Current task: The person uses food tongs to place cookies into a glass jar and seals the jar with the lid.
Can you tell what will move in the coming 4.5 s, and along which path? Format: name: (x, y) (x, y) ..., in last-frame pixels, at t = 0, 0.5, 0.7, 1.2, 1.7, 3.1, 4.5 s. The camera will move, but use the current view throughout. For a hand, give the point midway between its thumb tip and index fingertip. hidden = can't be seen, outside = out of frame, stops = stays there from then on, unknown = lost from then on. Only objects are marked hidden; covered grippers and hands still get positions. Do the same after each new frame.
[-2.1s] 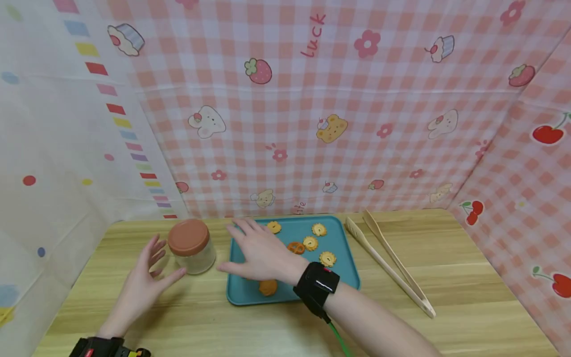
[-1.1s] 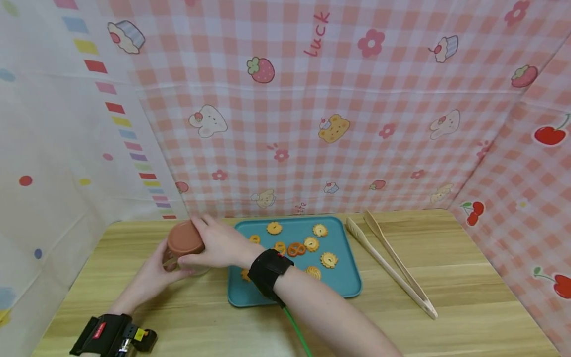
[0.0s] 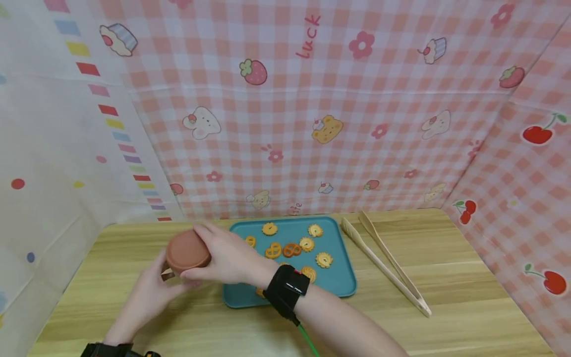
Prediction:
clear glass jar: (191, 267) (223, 295) (238, 303) (274, 318) (290, 321) (281, 326) hidden
round reddish-brown jar lid: (188, 251) (222, 277) (237, 288) (274, 301) (292, 307) (287, 315) (283, 319)
left hand: (196, 258) (225, 283) (238, 291) (272, 300) (289, 305) (290, 308) (288, 311)
right hand: (189, 248) (219, 272) (234, 281) (270, 294) (285, 300) (273, 308) (266, 314)

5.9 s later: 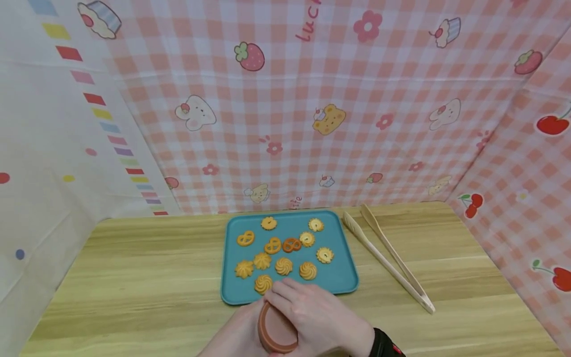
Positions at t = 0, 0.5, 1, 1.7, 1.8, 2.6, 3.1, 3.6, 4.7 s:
right hand: (264, 320) (268, 307) (268, 312) (266, 318) (266, 320) (269, 312) (267, 315) (268, 320) (269, 313)

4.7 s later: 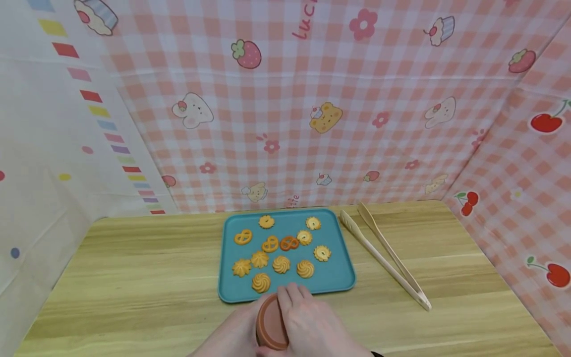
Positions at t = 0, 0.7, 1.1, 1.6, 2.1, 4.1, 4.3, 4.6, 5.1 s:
round reddish-brown jar lid: (281, 321) (281, 324) (281, 321) (281, 321) (281, 323) (282, 323) (285, 322) (294, 315) (313, 302)
right hand: (266, 310) (265, 317) (271, 306) (266, 314) (263, 318) (266, 321) (269, 319) (277, 308) (296, 295)

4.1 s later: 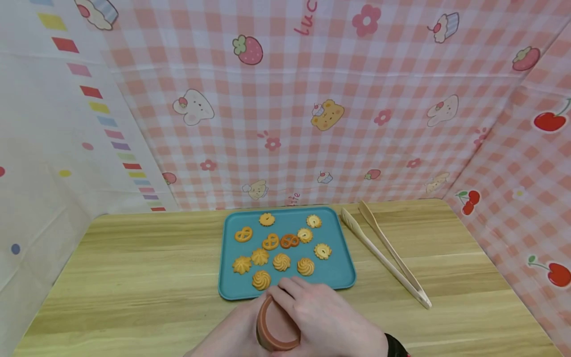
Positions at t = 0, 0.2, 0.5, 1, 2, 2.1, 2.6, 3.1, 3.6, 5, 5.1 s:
round reddish-brown jar lid: (283, 321) (285, 320) (294, 313) (313, 301) (339, 294) (339, 294) (334, 306) (328, 318) (327, 322) stops
right hand: (267, 319) (270, 317) (277, 306) (296, 293) (324, 286) (322, 287) (316, 297) (315, 316) (314, 322) (313, 270) (314, 267)

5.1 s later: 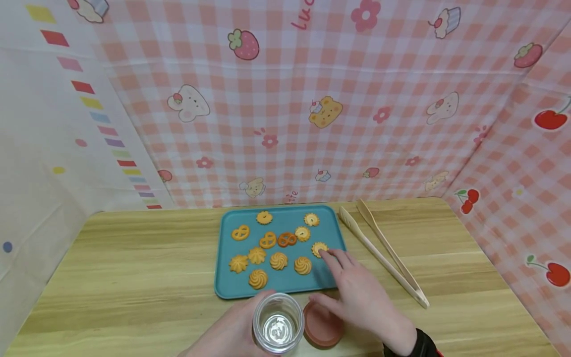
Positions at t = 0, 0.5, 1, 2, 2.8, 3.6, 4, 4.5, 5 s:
beige food tongs: (384, 252) (384, 252) (384, 252) (382, 252) (383, 248) (382, 244) (373, 254) (367, 262) (365, 264)
right hand: (311, 266) (334, 248) (357, 238) (377, 260) (380, 246) (379, 248) (374, 259) (370, 266) (369, 270)

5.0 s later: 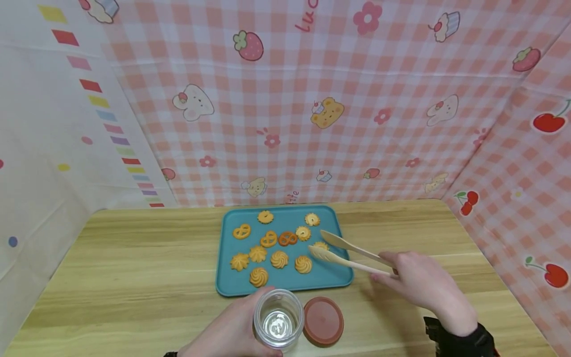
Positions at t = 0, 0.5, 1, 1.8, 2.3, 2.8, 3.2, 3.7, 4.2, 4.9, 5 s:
beige food tongs: (365, 261) (363, 261) (363, 261) (359, 261) (350, 276) (347, 299) (345, 311) (342, 311) (342, 298) (345, 271) (346, 270)
round scalloped cookie with a dark center: (320, 249) (320, 249) (320, 249) (308, 247) (292, 264) (283, 293) (279, 309) (277, 310) (280, 322) stops
right hand: (369, 269) (368, 269) (369, 271) (370, 274) (365, 286) (366, 306) (362, 310) (357, 310) (357, 300) (359, 277) (359, 274)

